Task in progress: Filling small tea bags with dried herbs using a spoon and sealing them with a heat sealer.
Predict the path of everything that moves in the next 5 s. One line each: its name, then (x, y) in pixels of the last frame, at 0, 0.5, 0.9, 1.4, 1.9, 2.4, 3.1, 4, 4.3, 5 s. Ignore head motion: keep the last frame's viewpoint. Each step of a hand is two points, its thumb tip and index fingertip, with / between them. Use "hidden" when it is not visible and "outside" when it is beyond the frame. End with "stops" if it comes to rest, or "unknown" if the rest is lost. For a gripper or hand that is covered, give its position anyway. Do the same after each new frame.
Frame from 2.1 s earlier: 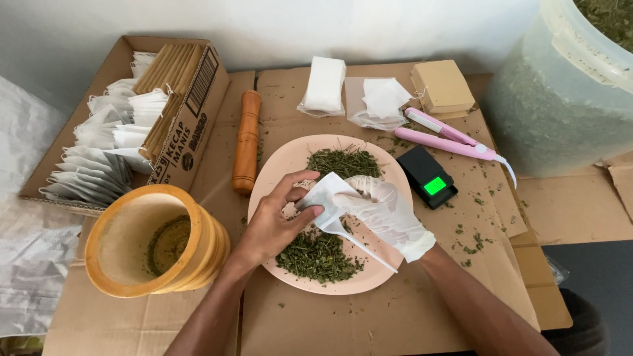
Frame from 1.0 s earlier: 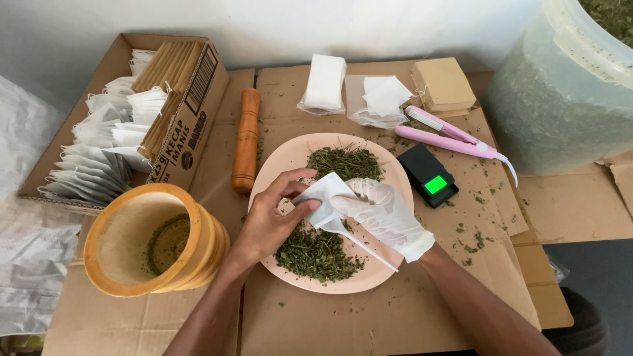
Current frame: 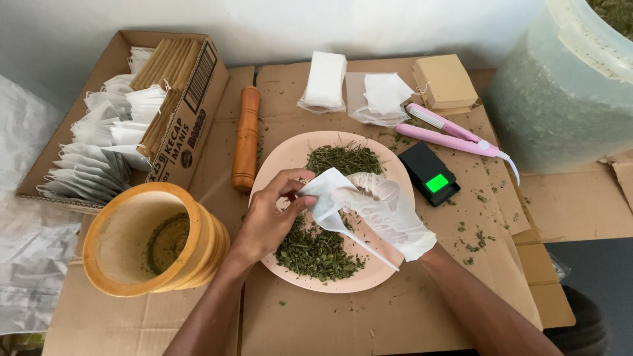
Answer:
herb-filled white tea bag: (327, 193) (328, 192) (328, 187) (331, 192) (336, 198) (338, 199) (334, 181) (335, 181) (335, 177) (337, 170)
left hand: (313, 199)/(311, 173) (314, 202)/(311, 174) (310, 192)/(312, 180) (310, 194)/(313, 175) (318, 203)/(316, 177) (320, 203)/(319, 178) (313, 194)/(312, 177) (305, 188)/(312, 176) (306, 188)/(314, 177) (287, 208)/(314, 192)
right hand: (346, 197)/(340, 193) (348, 195)/(344, 194) (348, 188)/(348, 193) (349, 188)/(347, 189) (347, 187)/(346, 185) (348, 184)/(347, 181) (353, 180)/(352, 174) (358, 172)/(356, 167) (355, 171)/(357, 165) (348, 170)/(345, 160)

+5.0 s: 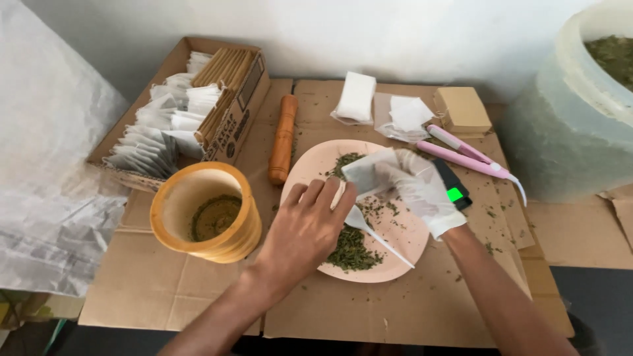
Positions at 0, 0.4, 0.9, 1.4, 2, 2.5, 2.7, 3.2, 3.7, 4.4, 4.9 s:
herb-filled white tea bag: (368, 174) (314, 119) (220, 84) (178, 111) (186, 129) hidden hidden hidden hidden hidden hidden
left hand: (327, 199)/(353, 187) (254, 110)/(256, 100) (192, 149)/(185, 110) (180, 152)/(172, 102) (193, 157)/(173, 87) (186, 147)/(186, 89) (186, 143)/(186, 87) (180, 144)/(187, 86) (183, 152)/(186, 88) (183, 165)/(182, 90) (242, 115)/(249, 94)
right hand: (378, 175)/(375, 166) (318, 108)/(318, 108) (224, 75)/(226, 74) (185, 103)/(183, 101) (190, 135)/(192, 127) (202, 145)/(206, 135) (203, 146)/(206, 133) (194, 146)/(200, 128) (192, 144)/(201, 121) (192, 111)/(204, 110) (307, 159)/(312, 146)

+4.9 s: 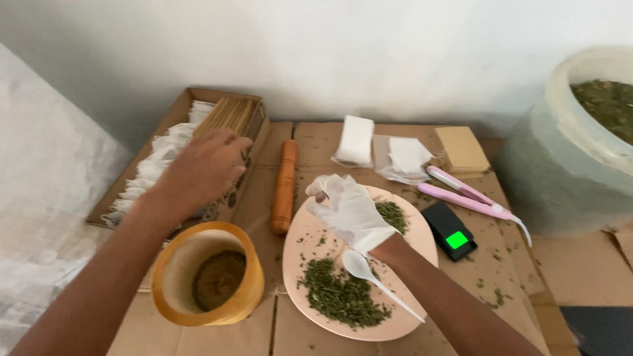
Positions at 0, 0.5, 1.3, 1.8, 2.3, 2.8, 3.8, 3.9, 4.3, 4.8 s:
empty white drawstring tea bag: (409, 154) (409, 154) (405, 151) (397, 198) (379, 234) (377, 244) (380, 241) stops
left hand: (243, 165)/(250, 144) (372, 183)/(380, 172) (397, 178)/(393, 172) (389, 189)/(369, 167) (372, 225)/(373, 207) (392, 254)/(395, 237) (375, 235)/(378, 234) (372, 234)/(375, 233) (373, 234)/(375, 234) (378, 236)/(382, 237)
right hand: (309, 207)/(313, 193) (410, 195)/(410, 184) (409, 149)/(414, 148) (404, 201)/(405, 188) (402, 238)/(397, 229) (395, 243)/(389, 240) (399, 242)/(388, 242) (397, 242)/(391, 232) (387, 251)/(387, 229) (385, 251)/(384, 236)

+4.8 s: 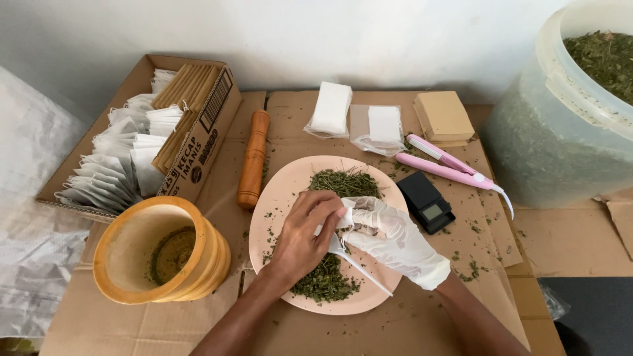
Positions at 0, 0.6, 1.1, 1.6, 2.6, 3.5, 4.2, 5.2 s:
empty white drawstring tea bag: (342, 215) (346, 220) (348, 225) (346, 220) (360, 227) (348, 226) (335, 211) (344, 216)
left hand: (340, 209)/(344, 210) (344, 215)/(356, 210) (347, 220)/(357, 217) (342, 216)/(356, 207) (352, 224)/(366, 220) (351, 224)/(353, 201) (327, 200)/(332, 192) (356, 234)/(355, 197)
right hand: (347, 224)/(348, 209) (380, 231)/(379, 215) (386, 242)/(386, 222) (381, 250)/(381, 226) (382, 269)/(379, 236) (341, 264)/(339, 212) (341, 254)/(340, 211) (356, 222)/(354, 208)

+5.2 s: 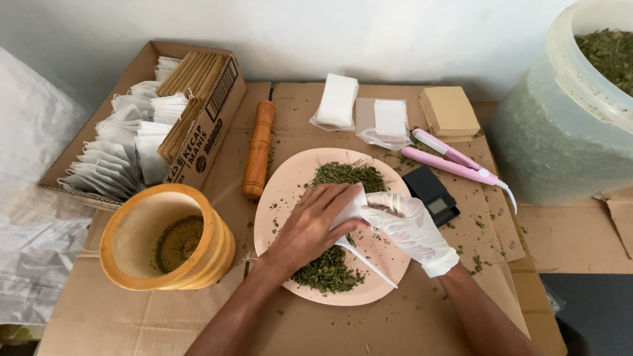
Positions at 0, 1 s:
empty white drawstring tea bag: (350, 208) (308, 194)
left hand: (362, 226)/(363, 189) (320, 200)/(313, 173)
right hand: (362, 214)/(359, 200) (347, 262)/(355, 237)

